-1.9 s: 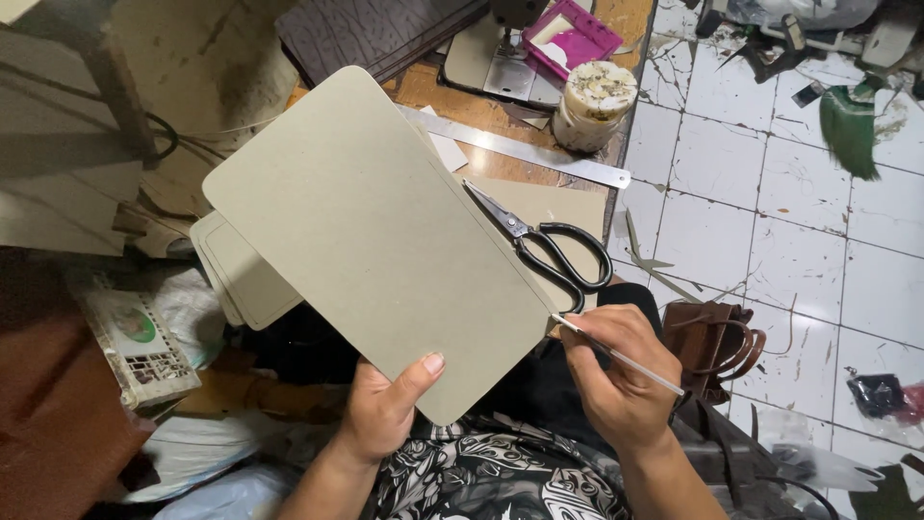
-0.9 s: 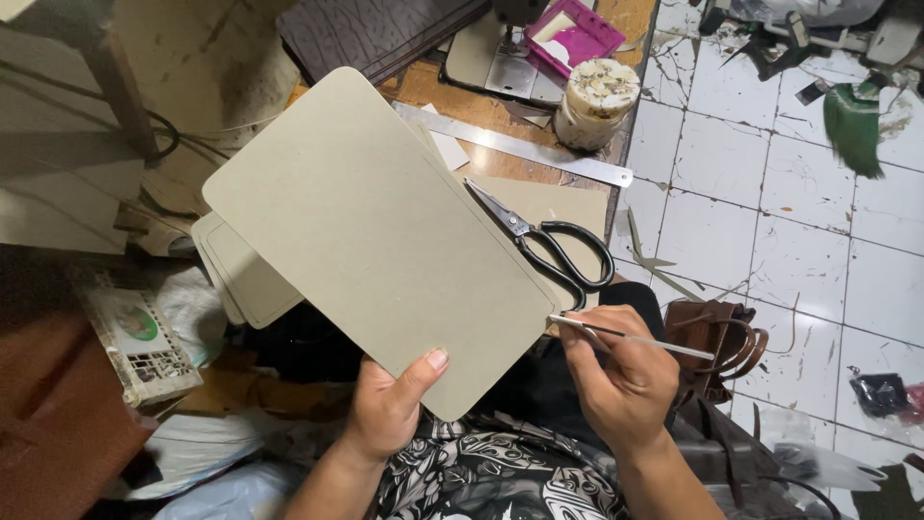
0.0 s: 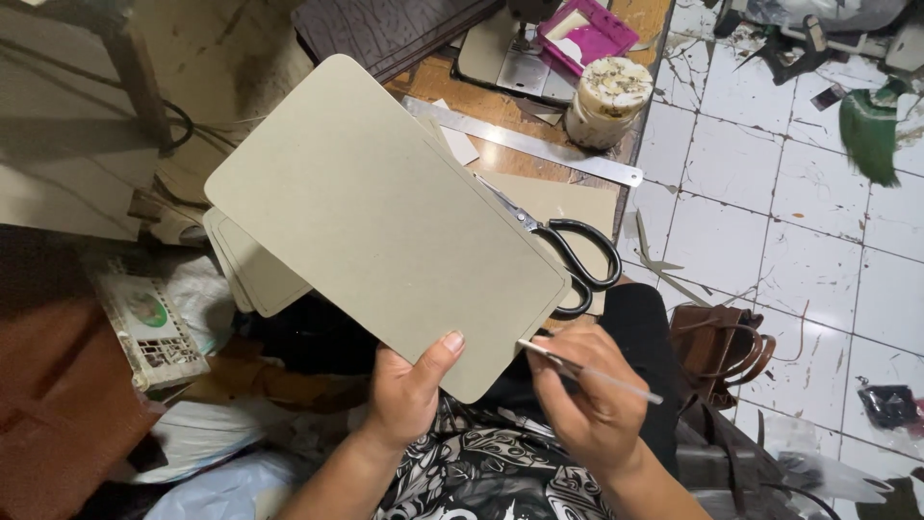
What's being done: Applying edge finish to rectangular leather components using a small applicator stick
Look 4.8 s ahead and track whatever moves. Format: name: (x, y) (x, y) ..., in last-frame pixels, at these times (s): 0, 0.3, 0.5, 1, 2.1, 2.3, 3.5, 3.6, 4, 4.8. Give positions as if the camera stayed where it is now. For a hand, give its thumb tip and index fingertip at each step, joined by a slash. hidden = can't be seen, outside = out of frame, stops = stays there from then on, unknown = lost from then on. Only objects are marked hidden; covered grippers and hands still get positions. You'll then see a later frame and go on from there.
beige rounded rectangular panel: (387, 231) (387, 230) (383, 225) (381, 219) (402, 291) (393, 300) (358, 295) stops
thin applicator stick with small guide card: (586, 370) (585, 370) (561, 390) (562, 384) (631, 318) (627, 323) (619, 371) (615, 375) (609, 374) (610, 366)
left hand: (454, 338)/(441, 291) (460, 336)/(444, 290) (460, 330)/(446, 285) (464, 319)/(450, 279) (465, 348)/(498, 359) (466, 345)/(497, 365) (441, 337)/(484, 352) (441, 336)/(482, 350) (441, 334)/(485, 357) (445, 333)/(489, 356)
right hand: (533, 355)/(535, 346) (532, 359)/(533, 349) (520, 372)/(519, 360) (517, 369)/(518, 359) (567, 346)/(566, 343) (562, 348)/(564, 343) stops

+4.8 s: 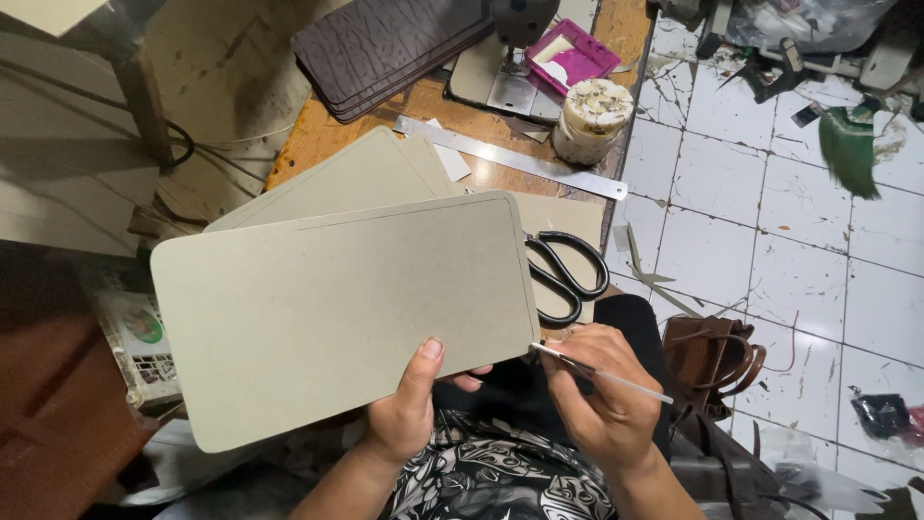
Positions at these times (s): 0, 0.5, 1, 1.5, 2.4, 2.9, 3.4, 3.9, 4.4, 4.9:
beige rounded rectangular panel: (351, 311) (349, 320) (349, 328) (355, 338) (350, 348) (425, 330) (468, 298) (446, 287) (447, 287) (456, 281)
thin applicator stick with small guide card: (598, 373) (602, 363) (605, 363) (602, 360) (610, 332) (641, 310) (692, 292) (650, 293) (639, 310) (636, 321)
left hand: (438, 343)/(481, 366) (444, 345)/(490, 384) (450, 350)/(499, 373) (456, 353)/(485, 363) (468, 363)/(469, 362) (490, 438)/(495, 440) (402, 383)/(398, 337) (391, 377)/(388, 333) (392, 382)/(386, 340) (401, 380)/(390, 328)
right hand: (547, 355)/(550, 348) (542, 351)/(548, 345) (545, 347)/(551, 341) (537, 350)/(542, 343) (548, 354)/(549, 353) (589, 329)/(599, 319) (617, 304)/(626, 298) (599, 294)/(605, 285) (579, 302)/(583, 299) (567, 317)/(573, 313)

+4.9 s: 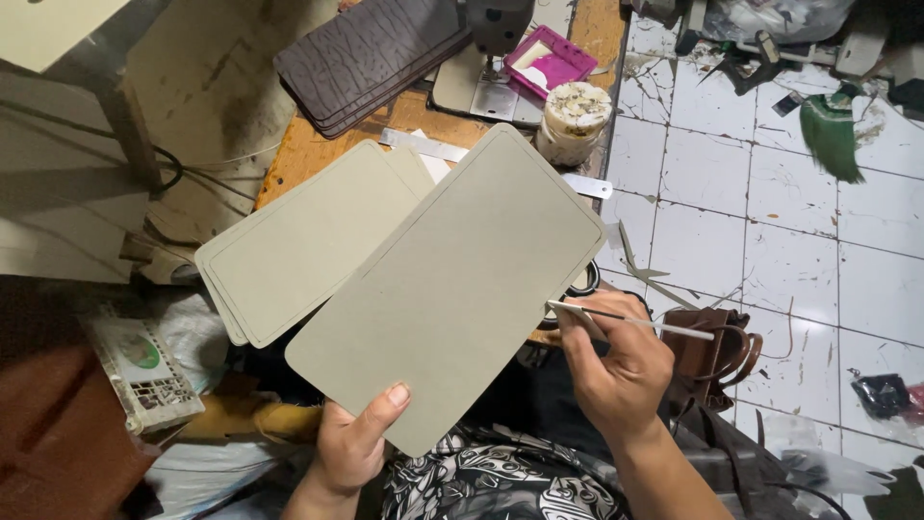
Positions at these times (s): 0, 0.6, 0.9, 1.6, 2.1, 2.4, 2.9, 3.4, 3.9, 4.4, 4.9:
beige rounded rectangular panel: (448, 289) (449, 273) (448, 268) (439, 252) (432, 241) (428, 236) (412, 231) (461, 243) (452, 281) (380, 262) (375, 260)
thin applicator stick with small guide card: (624, 318) (564, 377) (560, 376) (535, 391) (518, 410) (515, 421) (525, 415) (579, 328) (579, 342) (617, 334) (583, 358)
left hand: (398, 390)/(384, 339) (413, 375)/(397, 323) (419, 370)/(403, 321) (422, 355)/(411, 312) (423, 347)/(408, 305) (426, 343)/(404, 301) (422, 343)/(398, 305) (453, 370)/(437, 324) (426, 409)/(441, 359) (412, 375)/(411, 333) (411, 376)/(405, 333)
right hand: (557, 317)/(562, 314) (514, 356)/(518, 353) (511, 362)/(512, 355) (489, 375)/(487, 371) (476, 389)/(474, 383) (473, 395)/(473, 389) (476, 404)/(472, 394) (524, 357)/(526, 352) (535, 379)/(540, 383) (555, 346)/(554, 335) (537, 353)/(537, 345)

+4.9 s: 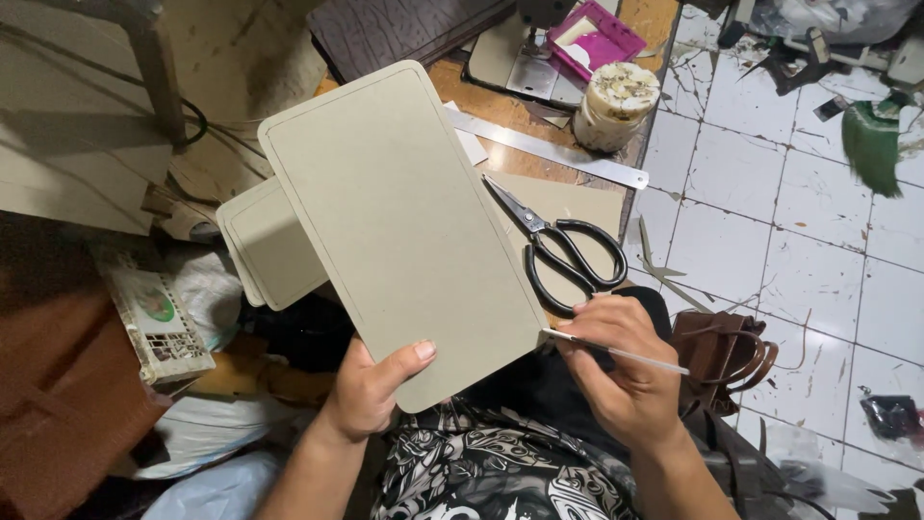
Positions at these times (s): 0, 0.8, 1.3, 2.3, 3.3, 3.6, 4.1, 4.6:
thin applicator stick with small guide card: (611, 350) (603, 354) (602, 352) (611, 345) (583, 350) (586, 345) (570, 364) (575, 354)
left hand: (428, 353)/(424, 309) (427, 351)/(421, 303) (428, 352)/(422, 304) (445, 347)/(437, 304) (453, 339)/(442, 299) (453, 336)/(439, 292) (447, 331)/(448, 299) (457, 333)/(451, 299)
right hand: (562, 341)/(563, 333) (562, 343)/(559, 336) (558, 342)/(557, 337) (558, 334)/(560, 330) (532, 349)/(535, 339) (530, 351)/(532, 344) (526, 360)/(526, 354) (532, 358)/(530, 353)

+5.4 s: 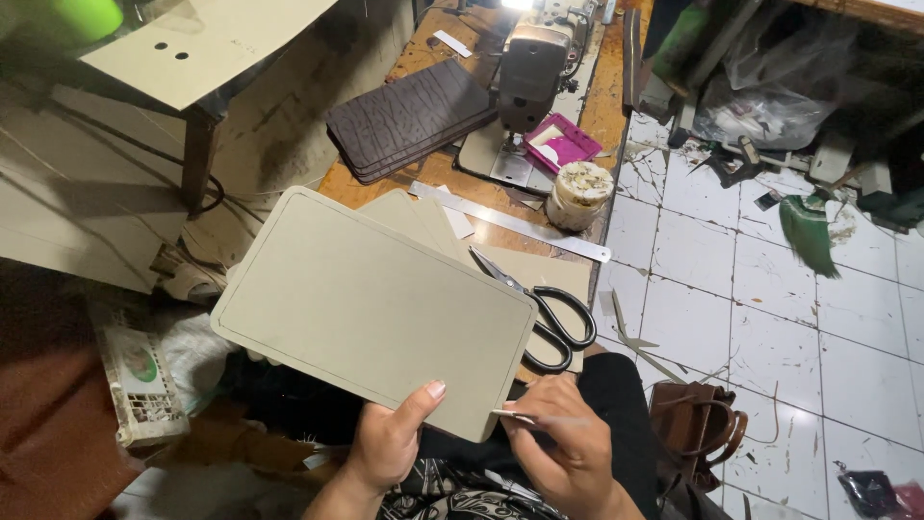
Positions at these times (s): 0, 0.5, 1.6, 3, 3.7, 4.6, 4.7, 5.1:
beige rounded rectangular panel: (375, 313) (375, 315) (385, 307) (368, 304) (363, 307) (344, 340) (343, 348) (336, 374)
thin applicator stick with small guide card: (541, 417) (560, 413) (589, 393) (543, 427) (554, 420) (566, 415) (573, 408) (571, 408)
left hand: (438, 386)/(439, 402) (437, 385)/(441, 372) (445, 389)/(443, 360) (441, 375)/(437, 346) (443, 376)/(437, 348) (450, 382)/(457, 379) (453, 384)/(460, 383) (462, 392)/(465, 382)
right hand: (507, 415)/(504, 410) (520, 416)/(515, 411) (536, 390)/(537, 382) (509, 415)/(505, 404) (512, 414)/(511, 404) (523, 411)/(524, 402) (521, 406)/(526, 402) (513, 405)/(526, 403)

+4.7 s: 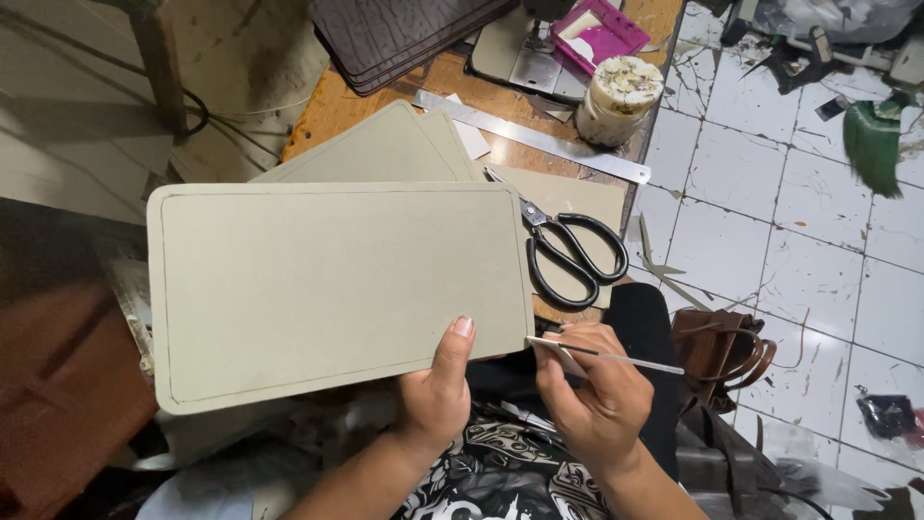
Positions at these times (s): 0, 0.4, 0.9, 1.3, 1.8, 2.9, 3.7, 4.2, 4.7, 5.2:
beige rounded rectangular panel: (342, 287) (334, 317) (339, 320) (422, 300) (470, 297) (459, 290) (468, 271) (554, 324) (523, 299) (515, 294)
thin applicator stick with small guide card: (599, 354) (597, 354) (623, 336) (661, 291) (710, 273) (688, 299) (627, 337) (702, 325) (666, 287) (656, 284)
left hand: (464, 325)/(473, 324) (474, 335)/(478, 323) (473, 336)/(481, 336) (468, 376)/(474, 353) (402, 374)/(411, 348) (396, 377)/(397, 335) (413, 363)/(411, 325) (440, 387)/(460, 364) (412, 367)/(386, 332) (462, 399)/(469, 359)
right hand: (540, 351)/(546, 347) (531, 349)/(545, 348) (543, 345)/(549, 347) (594, 318)/(602, 309) (643, 295)/(648, 293) (617, 295)/(625, 291) (576, 327)/(581, 319) (653, 364)/(640, 351) (623, 319)/(620, 321) (611, 314)/(608, 309)

